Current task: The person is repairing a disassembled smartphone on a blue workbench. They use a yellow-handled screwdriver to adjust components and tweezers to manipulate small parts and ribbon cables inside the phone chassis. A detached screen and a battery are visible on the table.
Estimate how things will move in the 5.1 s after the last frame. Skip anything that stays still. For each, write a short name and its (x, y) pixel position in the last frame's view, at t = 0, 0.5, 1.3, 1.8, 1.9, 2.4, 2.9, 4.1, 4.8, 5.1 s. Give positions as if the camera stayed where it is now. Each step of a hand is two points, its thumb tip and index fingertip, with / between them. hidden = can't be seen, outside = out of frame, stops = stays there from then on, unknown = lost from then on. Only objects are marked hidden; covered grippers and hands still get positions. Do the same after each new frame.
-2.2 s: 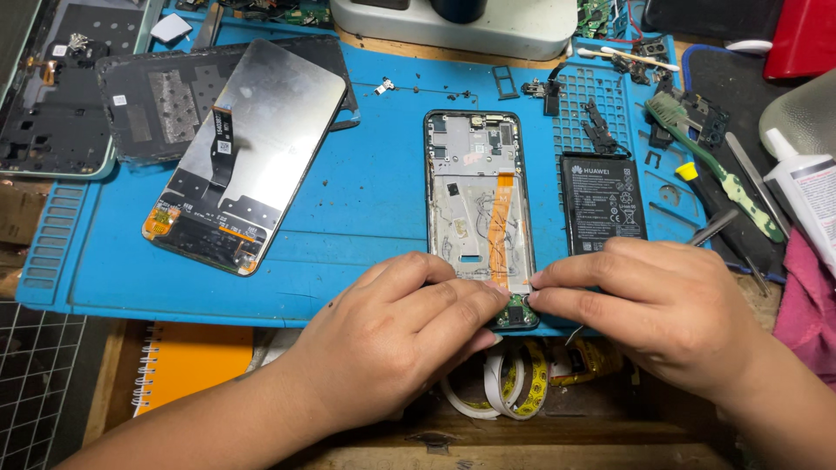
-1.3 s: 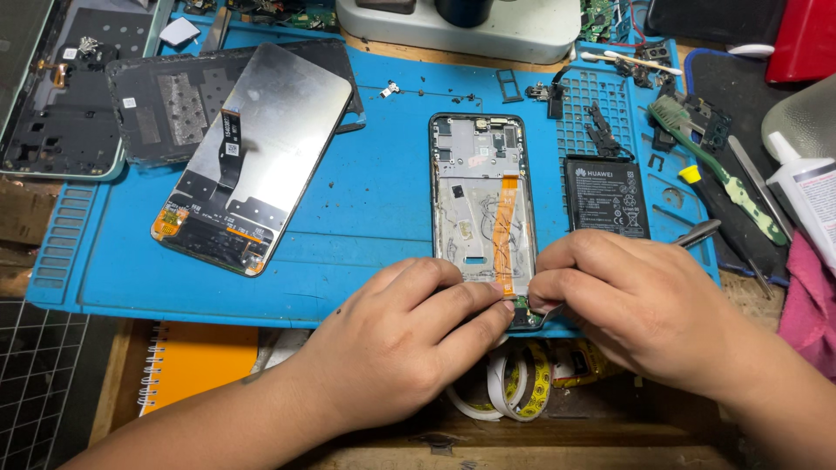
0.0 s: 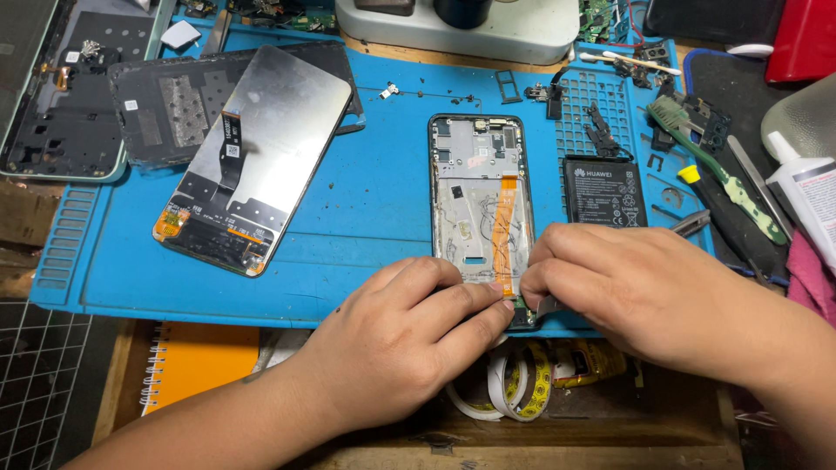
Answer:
metal utility knife: (688, 226) (685, 236) (681, 213) (687, 240) (694, 245) (715, 250) (702, 231) (721, 222) (734, 239) (642, 321)
right hand: (565, 306)/(542, 290) (579, 310)/(543, 285) (570, 313)/(542, 286) (561, 307)/(540, 282) (562, 309)/(538, 281) (565, 316)/(539, 285) (574, 316)/(534, 289) (607, 312)/(551, 289) (570, 321)/(533, 287) (633, 310)/(578, 268)

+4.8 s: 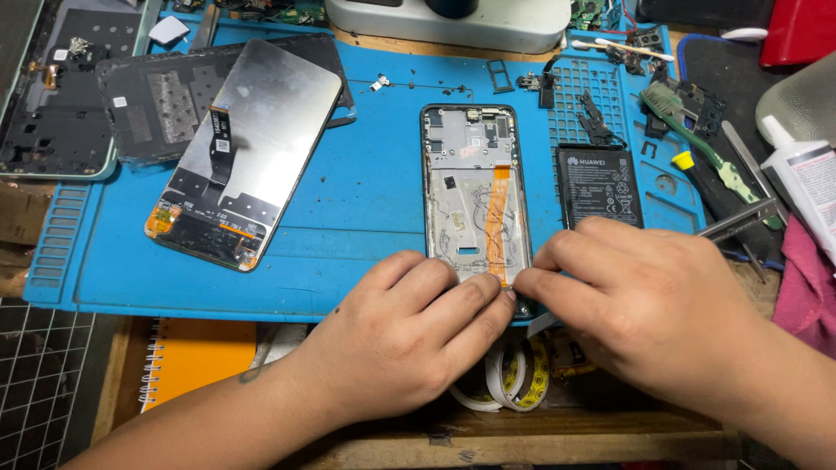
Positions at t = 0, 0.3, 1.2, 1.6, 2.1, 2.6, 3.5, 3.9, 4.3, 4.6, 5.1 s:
metal utility knife: (725, 226) (635, 311) (722, 212) (723, 188) (691, 150) (695, 152) (712, 165) outside outside (818, 240) (730, 251)
left hand: (473, 339)/(497, 295) (476, 342)/(501, 298) (473, 341)/(498, 297) (472, 340)/(503, 292) (470, 339)/(501, 295) (470, 341)/(500, 294) (472, 341)/(495, 303) (464, 337)/(499, 284) (461, 343)/(502, 291) (468, 344)/(503, 294) (474, 345)/(473, 300)
right hand: (565, 313)/(527, 279) (626, 300)/(570, 259) (571, 284)/(531, 271) (561, 280)/(537, 275) (548, 286)/(516, 284) (565, 281)/(518, 274) (545, 296)/(538, 282) outside outside (690, 185)/(695, 167) (563, 318)/(546, 280)

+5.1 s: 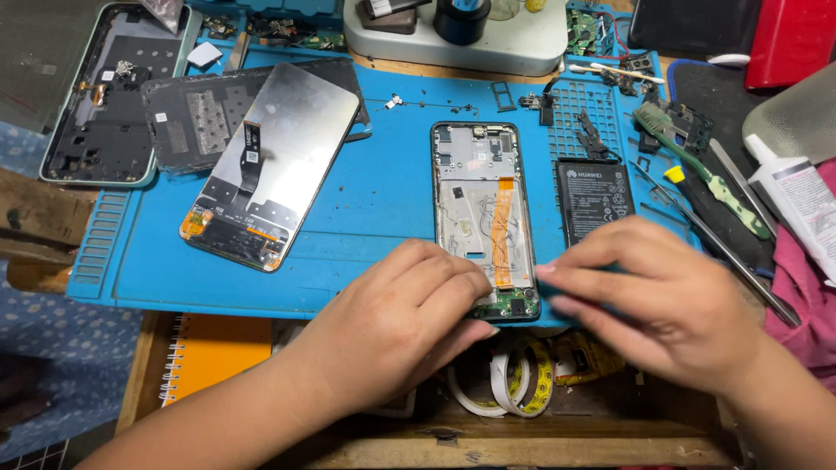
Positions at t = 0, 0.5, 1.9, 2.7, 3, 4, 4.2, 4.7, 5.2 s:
left hand: (483, 333)/(482, 290) (476, 331)/(488, 283) (467, 327)/(490, 284) (470, 332)/(497, 291) (462, 335)/(496, 291) (304, 429)/(351, 377) (295, 383)/(284, 365) (478, 346)/(498, 292) (462, 328)/(496, 280)
right hand: (567, 312)/(550, 274) (533, 334)/(518, 286) (536, 324)/(524, 291) (526, 323)/(527, 295) (523, 326)/(522, 293) (516, 321)/(517, 288) (516, 324)/(516, 295) (515, 325)/(532, 296) (515, 315)/(516, 287)

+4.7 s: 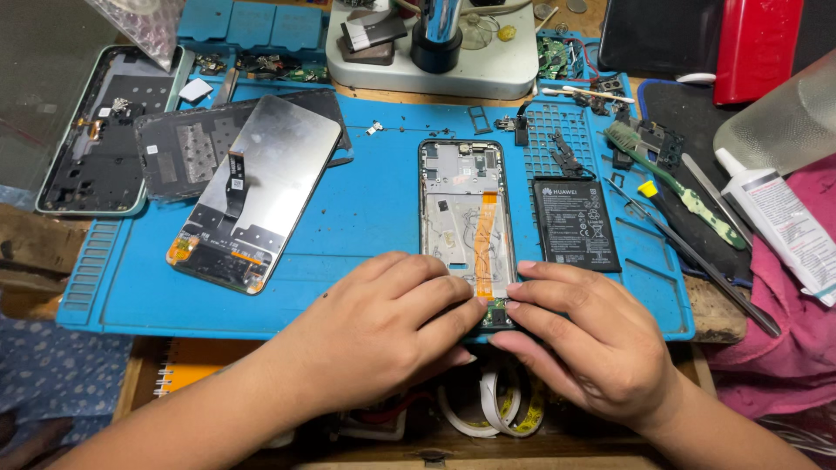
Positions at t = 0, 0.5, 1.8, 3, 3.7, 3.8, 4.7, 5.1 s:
phone chassis with orange ribbon cable: (466, 234) (467, 223) (471, 234) (455, 245) (446, 292) (448, 293) (467, 296) (510, 283)
black Huawei battery: (575, 225) (575, 225) (575, 225) (575, 225) (575, 225) (575, 228) (613, 187) (646, 155)
left hand: (463, 358)/(480, 304) (447, 341)/(478, 292) (398, 275)/(421, 229) (404, 275)/(417, 216) (410, 340)/(405, 186) (416, 346)/(409, 186) (435, 348)/(426, 193) (486, 339)/(468, 193)
right hand: (501, 337)/(514, 308) (500, 327)/(499, 299) (467, 366)/(456, 292) (440, 334)/(439, 215) (594, 280)/(564, 214) (591, 291)/(562, 222) (678, 255)/(640, 203) (701, 178)/(712, 158)

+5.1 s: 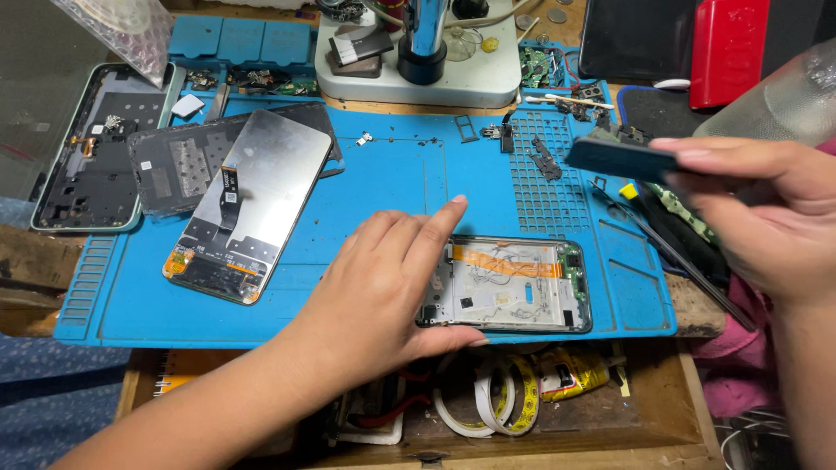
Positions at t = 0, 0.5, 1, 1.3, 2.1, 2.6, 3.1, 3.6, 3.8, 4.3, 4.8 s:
black Huawei battery: (623, 159) (487, 197) (495, 199) stops
small black camera module with flex cable: (506, 138) (506, 138) (506, 138) (509, 140) (527, 144) (485, 254) (454, 278) (447, 262) (446, 263) (439, 265) (436, 262)
left hand: (477, 342)/(455, 199) (479, 345)/(436, 238) (478, 342)/(442, 227) (481, 346)/(445, 237) (436, 343)/(427, 206) (448, 332)/(433, 213) (446, 305)/(439, 263) (430, 287)/(427, 257) (430, 287)/(431, 254) (433, 282)/(434, 253) (399, 276)/(400, 254)
right hand: (677, 180)/(685, 161) (527, 245)/(515, 233) (571, 200)/(545, 180) (509, 139)/(536, 133) (533, 168)/(530, 107) (499, 256)/(497, 239) (489, 282)/(473, 266) (536, 261)/(522, 234) (499, 286)/(482, 255) (466, 291)/(456, 264) (467, 285)/(455, 268)

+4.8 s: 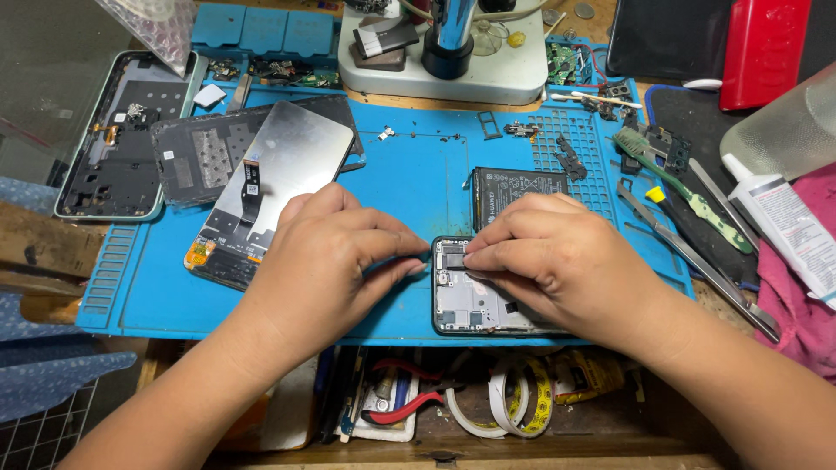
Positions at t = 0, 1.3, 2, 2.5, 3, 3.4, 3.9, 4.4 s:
phone chassis with orange ribbon cable: (512, 298) (509, 298) (514, 296) (525, 283) (507, 285) stops
left hand: (416, 273)/(418, 250) (418, 280)/(420, 253) (417, 278)/(421, 253) (416, 278)/(423, 246) (433, 304)/(433, 235) (430, 306)/(436, 242) (431, 306)/(437, 230) (432, 309)/(440, 231)
right hand: (485, 284)/(473, 266) (481, 277)/(463, 262) (461, 273)/(463, 258) (536, 253)/(500, 221) (505, 281)/(462, 265) (522, 314)/(466, 272) (519, 320)/(461, 275) (517, 317)/(458, 276)

